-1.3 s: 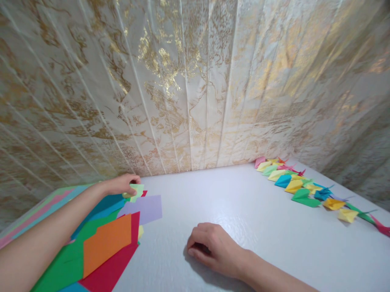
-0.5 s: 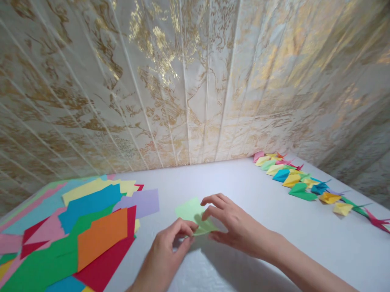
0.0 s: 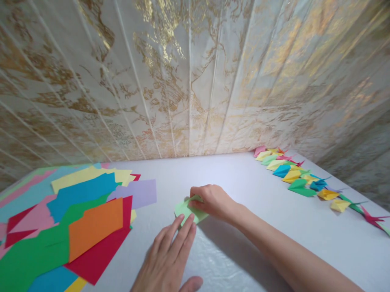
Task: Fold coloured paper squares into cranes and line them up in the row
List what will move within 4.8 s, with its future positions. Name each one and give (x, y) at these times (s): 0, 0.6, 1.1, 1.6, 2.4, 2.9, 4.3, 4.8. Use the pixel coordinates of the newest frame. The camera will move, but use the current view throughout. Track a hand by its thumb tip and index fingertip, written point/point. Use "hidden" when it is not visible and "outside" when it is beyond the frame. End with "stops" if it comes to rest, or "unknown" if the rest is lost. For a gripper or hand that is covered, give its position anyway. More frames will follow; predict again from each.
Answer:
left hand: (196, 270)/(200, 229) (198, 275)/(198, 224) (197, 279)/(199, 229) (197, 278)/(196, 230) (182, 243)/(182, 228) (189, 221)/(191, 222) (176, 248)/(188, 220) (177, 249)/(189, 221)
right hand: (193, 203)/(191, 201) (193, 200)/(192, 199) (193, 200)/(189, 193) (194, 221)/(190, 203) (206, 236)/(194, 213) (203, 229)/(196, 214) (188, 203)/(190, 207) (187, 203)/(190, 206)

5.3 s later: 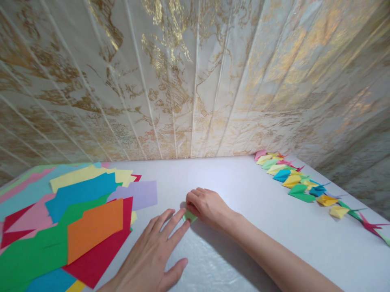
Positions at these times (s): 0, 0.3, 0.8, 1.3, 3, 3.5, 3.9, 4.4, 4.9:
light green paper square: (191, 214) (193, 211) (193, 213) (193, 219) (195, 228) stops
right hand: (189, 206)/(190, 207) (193, 220)/(188, 203) (210, 212)/(191, 195) (211, 215)/(192, 216) (201, 236)/(208, 234) (201, 235)/(209, 235) (202, 230)/(207, 229) stops

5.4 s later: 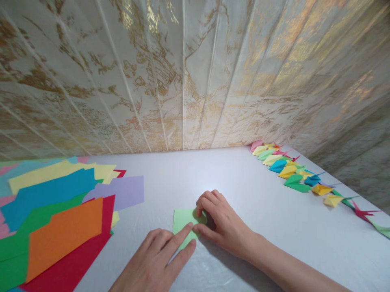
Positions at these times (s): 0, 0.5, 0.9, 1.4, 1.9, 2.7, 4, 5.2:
left hand: (186, 289)/(195, 246) (182, 269)/(197, 245) (178, 262)/(197, 245) (196, 274)/(199, 235) (185, 269)/(189, 242) (181, 255)/(187, 242) (181, 236)/(180, 244) (185, 225)/(183, 234)
right hand: (196, 228)/(199, 222) (202, 236)/(198, 221) (218, 216)/(205, 210) (205, 235)/(199, 217) (197, 258)/(194, 239) (190, 257)/(192, 238) (196, 241)/(196, 245) (206, 248)/(195, 249)

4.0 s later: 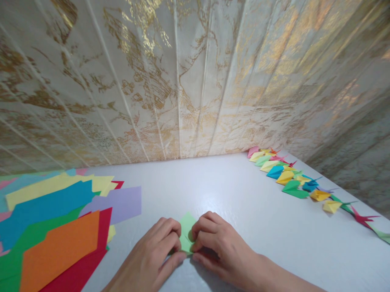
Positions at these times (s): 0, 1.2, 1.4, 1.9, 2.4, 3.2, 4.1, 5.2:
light green paper square: (186, 236) (187, 233) (187, 233) (186, 237) (187, 234) (190, 246) stops
left hand: (179, 249)/(178, 258) (183, 238)/(180, 247) (183, 240)/(184, 247) (173, 247)/(183, 247) (168, 246)/(185, 236) (186, 258)/(188, 245) (181, 251)/(188, 248) (182, 251)/(187, 253)
right hand: (193, 255)/(194, 259) (204, 262)/(193, 264) (200, 262)/(189, 263) (202, 265)/(195, 266) (201, 258)/(182, 260) (204, 253)/(189, 234) (194, 274)/(192, 241) (189, 260)/(189, 239)

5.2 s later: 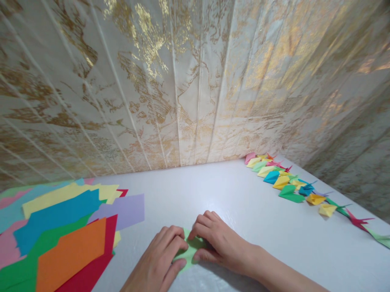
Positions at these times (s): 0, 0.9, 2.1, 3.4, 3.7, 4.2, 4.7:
light green paper square: (190, 249) (188, 251) (185, 249) (188, 238) (188, 237) (191, 237) (191, 235)
left hand: (183, 255)/(187, 257) (178, 242)/(178, 245) (163, 261)/(191, 228) (178, 243)/(175, 252) (178, 241)/(175, 250) (181, 242)/(190, 245) (180, 242)/(190, 243)
right hand: (190, 264)/(190, 244) (194, 240)/(193, 239) (199, 249)/(187, 231) (198, 237)/(203, 236) (198, 233)/(202, 235) (198, 233)/(200, 235) (192, 241)/(192, 227)

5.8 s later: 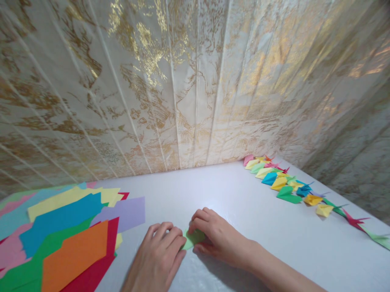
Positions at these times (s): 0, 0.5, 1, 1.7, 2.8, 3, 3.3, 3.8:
light green paper square: (191, 239) (187, 237) (189, 230) (187, 224) (189, 226) (188, 225) (179, 230) (189, 223)
left hand: (182, 247)/(188, 248) (174, 238)/(182, 247) (184, 219)/(185, 232) (193, 231)/(192, 223) (178, 226)/(181, 216) (182, 227)/(186, 225) (181, 229)/(185, 228) (180, 221)/(181, 232)
right hand: (197, 250)/(190, 236) (192, 240)/(190, 237) (192, 233)/(189, 233) (195, 224)/(194, 226) (197, 227)/(188, 210) (198, 226)/(187, 215) (193, 224)/(187, 215) (198, 219)/(196, 224)

